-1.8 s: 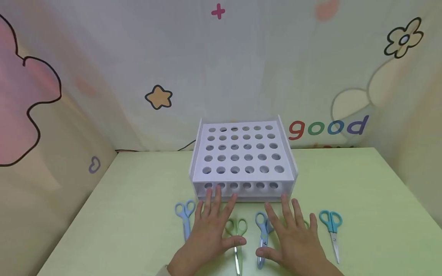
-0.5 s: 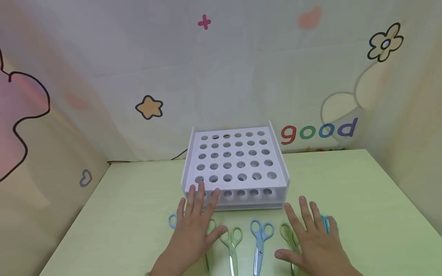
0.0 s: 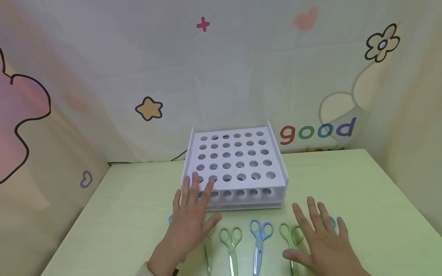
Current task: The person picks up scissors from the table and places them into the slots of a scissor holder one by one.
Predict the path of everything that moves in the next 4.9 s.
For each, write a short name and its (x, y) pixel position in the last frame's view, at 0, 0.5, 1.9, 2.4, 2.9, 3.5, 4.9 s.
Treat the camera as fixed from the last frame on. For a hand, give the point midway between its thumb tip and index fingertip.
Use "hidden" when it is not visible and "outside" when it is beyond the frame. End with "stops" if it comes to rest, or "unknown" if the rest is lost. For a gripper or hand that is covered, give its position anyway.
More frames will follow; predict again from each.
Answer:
left hand: (220, 193) (215, 187) (209, 175) (207, 172) (202, 172) stops
right hand: (285, 221) (292, 222) (311, 219) (316, 219) (322, 215) (328, 209) (322, 217)

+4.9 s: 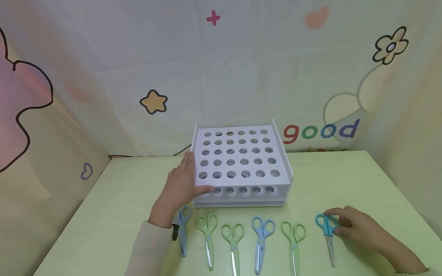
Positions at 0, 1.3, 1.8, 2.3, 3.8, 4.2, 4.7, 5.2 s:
teal-handled scissors: (329, 235) (330, 227) (336, 221) (341, 217) (335, 176) (329, 170) (321, 164) (303, 158)
right hand: (323, 217) (336, 214) (339, 204) (342, 199) (341, 167) (333, 159) (327, 152) (312, 147)

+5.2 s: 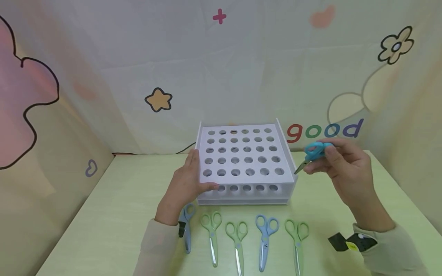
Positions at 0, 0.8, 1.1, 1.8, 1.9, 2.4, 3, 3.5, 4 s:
teal-handled scissors: (309, 156) (302, 156) (296, 156) (289, 160) (288, 160) (288, 163) (285, 168) stops
right hand: (317, 146) (305, 145) (300, 145) (291, 149) (291, 150) (290, 155) (286, 161) (282, 163) (282, 160)

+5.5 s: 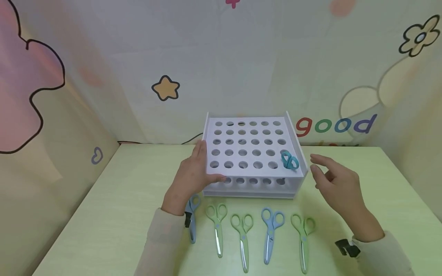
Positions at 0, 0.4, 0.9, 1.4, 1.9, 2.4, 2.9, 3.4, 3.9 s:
light green scissors: (303, 238) (303, 238) (303, 238) (303, 238) (303, 237) (303, 236) (305, 237) (317, 224) (325, 215)
right hand: (307, 161) (312, 181) (304, 207) (302, 219) (307, 223) (312, 226) (313, 227) (326, 208) (329, 196)

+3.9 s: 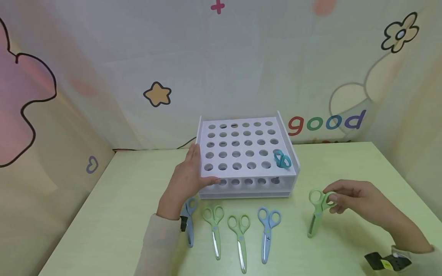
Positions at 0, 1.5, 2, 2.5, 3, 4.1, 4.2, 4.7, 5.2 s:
light green scissors: (318, 211) (302, 173) (290, 162) (278, 153) (266, 152) (255, 155) (255, 156) (254, 158) (251, 162)
right hand: (322, 192) (308, 157) (299, 149) (287, 142) (274, 141) (262, 147) (261, 147) (258, 150) (255, 155)

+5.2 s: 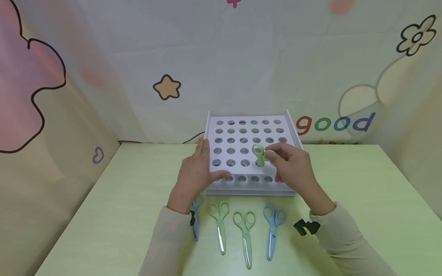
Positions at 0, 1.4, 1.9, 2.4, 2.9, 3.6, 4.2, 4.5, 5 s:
right hand: (265, 153) (262, 155) (261, 156) (263, 153) (271, 149) (282, 159) (282, 172) (281, 179) (283, 188)

